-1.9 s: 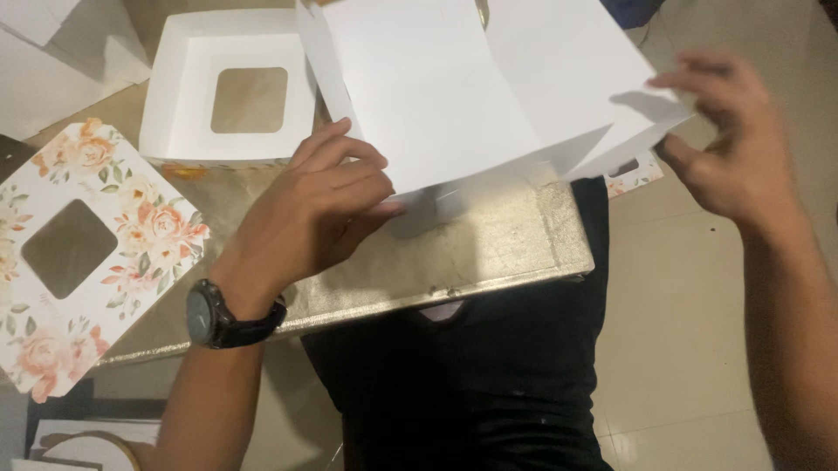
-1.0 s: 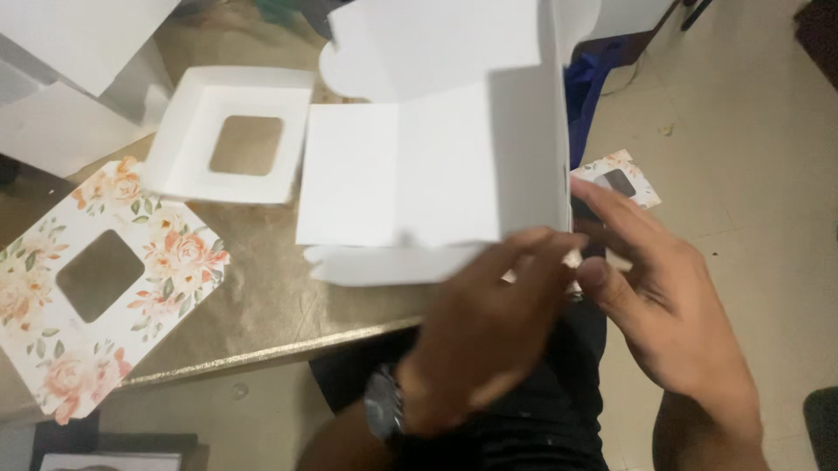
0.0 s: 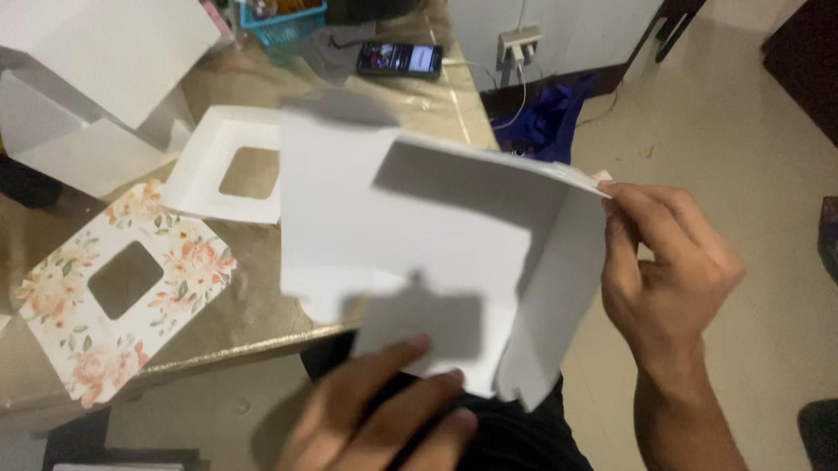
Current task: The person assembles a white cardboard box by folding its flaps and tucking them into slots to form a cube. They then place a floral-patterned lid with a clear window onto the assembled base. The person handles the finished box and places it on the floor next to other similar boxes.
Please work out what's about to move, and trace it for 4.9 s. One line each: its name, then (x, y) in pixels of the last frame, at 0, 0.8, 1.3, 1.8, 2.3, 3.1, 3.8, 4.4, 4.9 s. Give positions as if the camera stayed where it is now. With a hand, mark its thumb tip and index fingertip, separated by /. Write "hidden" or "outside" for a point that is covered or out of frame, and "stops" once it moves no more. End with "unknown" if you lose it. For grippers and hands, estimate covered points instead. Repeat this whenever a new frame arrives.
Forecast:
white cardboard box base: (439, 249) (418, 273) (408, 266) (407, 274) (406, 278) (391, 271) (438, 265) (418, 282) (424, 279)
left hand: (471, 426)/(467, 412) (448, 300)/(457, 286) (471, 269)/(474, 255) (471, 255)/(473, 253) (475, 267)/(478, 256) (470, 273)/(471, 258) (389, 172)/(353, 187) (406, 156)/(413, 136) (499, 172)/(500, 179)
right hand: (613, 205)/(606, 197) (570, 278)/(557, 252) (578, 287)/(570, 253) (593, 281)/(561, 226) (582, 273)/(549, 223) (544, 268)/(534, 237) (614, 144)/(611, 139) (524, 169)/(527, 157) (522, 187)/(520, 177)

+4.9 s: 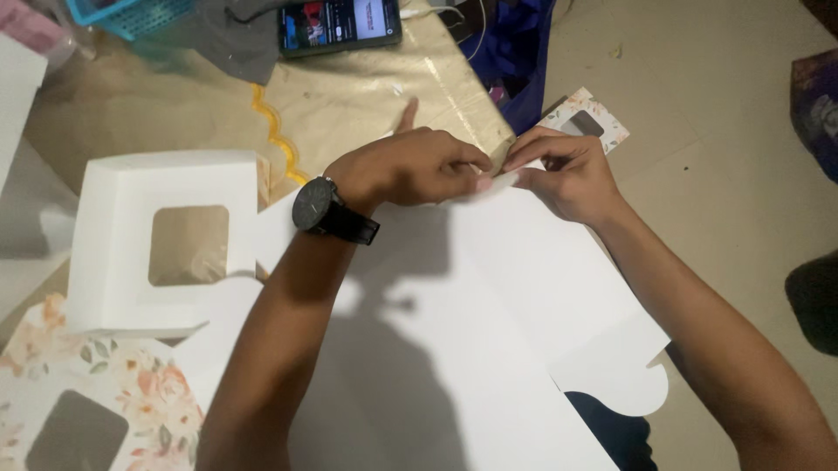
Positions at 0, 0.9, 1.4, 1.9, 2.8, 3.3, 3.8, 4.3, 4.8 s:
white cardboard box base: (426, 321) (472, 224) (405, 278) (516, 277) (506, 283) (492, 277) (514, 283) (510, 247) (505, 234)
left hand: (491, 180)/(485, 176) (456, 464)/(425, 405) (517, 442)/(510, 404) (470, 451)/(483, 435) (448, 418)/(410, 391) (442, 422)/(413, 378) (416, 401)/(399, 352) (419, 405)/(419, 365) (431, 397)/(422, 380)
right hand: (513, 181)/(510, 171) (691, 241)/(689, 218) outside outside (496, 470)/(461, 412) outside/(438, 385) outside/(412, 350) (456, 404)/(438, 357) (452, 425)/(445, 373)

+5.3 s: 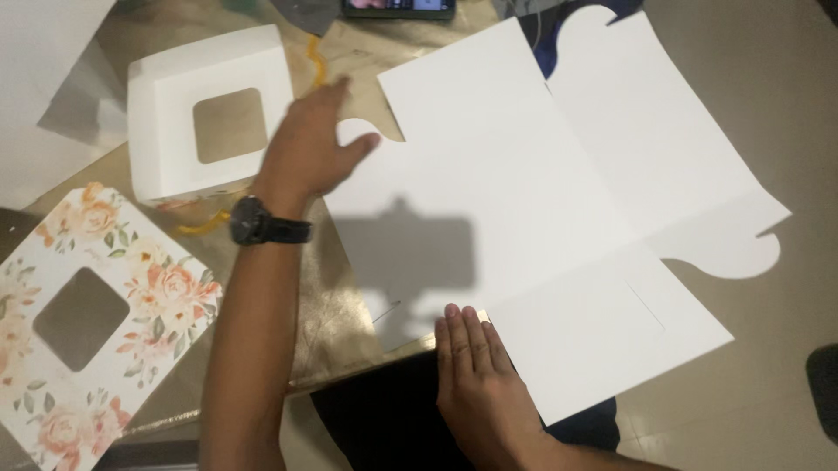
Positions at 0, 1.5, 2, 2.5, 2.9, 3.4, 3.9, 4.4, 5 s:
white cardboard box base: (543, 203) (514, 193) (528, 191) (515, 209) (523, 201) (413, 238) (401, 242) (393, 258) (397, 243)
left hand: (378, 137)/(348, 78) (451, 275)/(344, 186) (425, 253)/(354, 164) (440, 304)/(363, 218) (357, 215)/(337, 183) (173, 218)/(155, 195) (431, 320)/(430, 291) (538, 310)/(537, 268) (566, 352)/(533, 270)
right hand: (453, 367)/(447, 321) (346, 232)/(351, 163) (368, 269)/(381, 186) (699, 281)/(681, 237) (777, 232)/outside (643, 261)/(631, 239) (602, 283)/(574, 270) (562, 248)/(584, 201) (550, 345)/(551, 259)

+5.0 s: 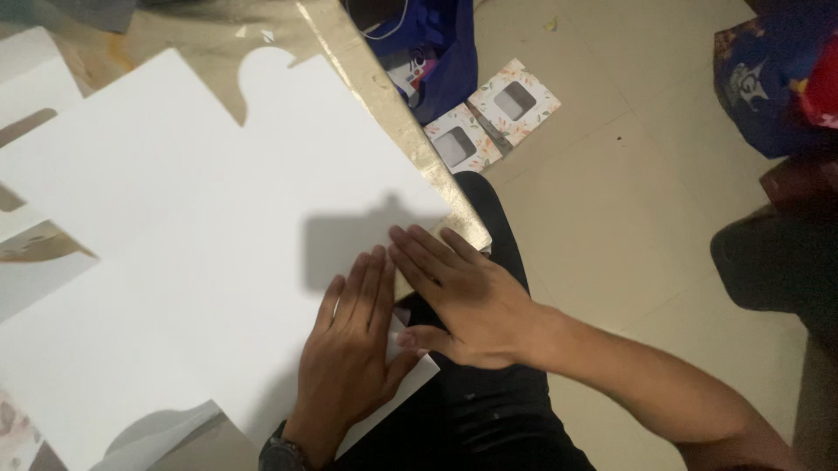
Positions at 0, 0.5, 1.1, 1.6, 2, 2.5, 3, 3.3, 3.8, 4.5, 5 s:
white cardboard box base: (216, 262) (207, 265) (191, 260) (178, 238) (185, 246) (221, 281) (240, 290) (178, 288) (199, 267) (222, 279) (304, 233)
left hand: (426, 338)/(384, 261) (432, 334)/(386, 262) (419, 339)/(370, 262) (412, 339)/(373, 261) (403, 334)/(365, 258) (353, 377)/(324, 317) outside outside outside outside (16, 300)/outside
right hand: (402, 338)/(402, 246) (363, 181)/(386, 174) (301, 109)/(290, 97) (258, 209)/(254, 97) (239, 186)/(225, 76) (303, 259)/(297, 143) (329, 240)/(338, 161) (275, 166)/(256, 87) (159, 108)/(125, 32) (205, 180)/(152, 182) (220, 81)/(192, 57)

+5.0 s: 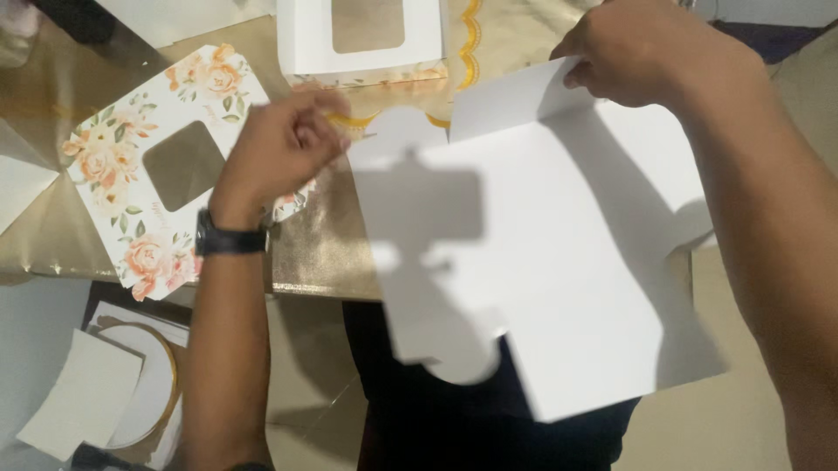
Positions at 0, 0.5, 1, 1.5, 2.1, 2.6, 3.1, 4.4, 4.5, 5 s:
white cardboard box base: (537, 222) (614, 259) (603, 237) (647, 239) (695, 205) (670, 182) (675, 175) (664, 168) (665, 169) (651, 166)
left hand: (344, 148)/(344, 108) (416, 246)/(464, 243) (459, 329)/(455, 319) (520, 337)/(443, 275) (553, 240)/(551, 233) (662, 255)/(631, 243) (679, 259)/(668, 254) (663, 266)/(657, 256) (663, 271)/(659, 261) (629, 275)/(620, 259)
right hand: (581, 76)/(566, 47) (587, 109)/(559, 64) outside (685, 380)/(826, 312) (793, 312)/outside (693, 309)/(716, 331) (680, 288)/(721, 285) (673, 289)/(698, 288) (671, 288)/(696, 291) (684, 287)/(727, 286)

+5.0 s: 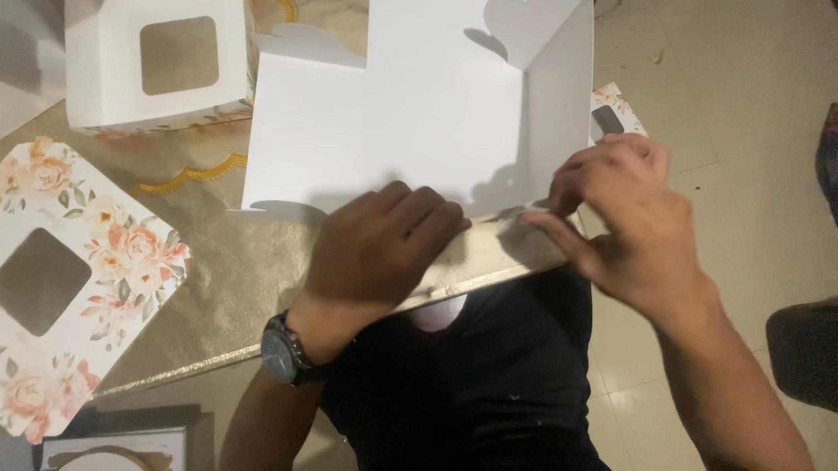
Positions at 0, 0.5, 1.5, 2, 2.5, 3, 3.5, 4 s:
white cardboard box base: (439, 124) (432, 128) (443, 109) (460, 106) (469, 99) (462, 101) (469, 99) (472, 103)
left hand: (464, 233)/(449, 222) (432, 237)/(428, 230) (343, 249)/(341, 238) (333, 245)/(332, 240) (416, 206)/(402, 160) (414, 189)/(375, 137) (409, 199)/(378, 138) (437, 203)/(405, 138)
right hand: (524, 222)/(553, 207) (551, 217)/(556, 209) (519, 194)/(536, 183) (538, 138)/(564, 143) (489, 168)/(524, 168) (495, 173)/(511, 173) (480, 210)/(458, 176) (483, 176)/(488, 171)

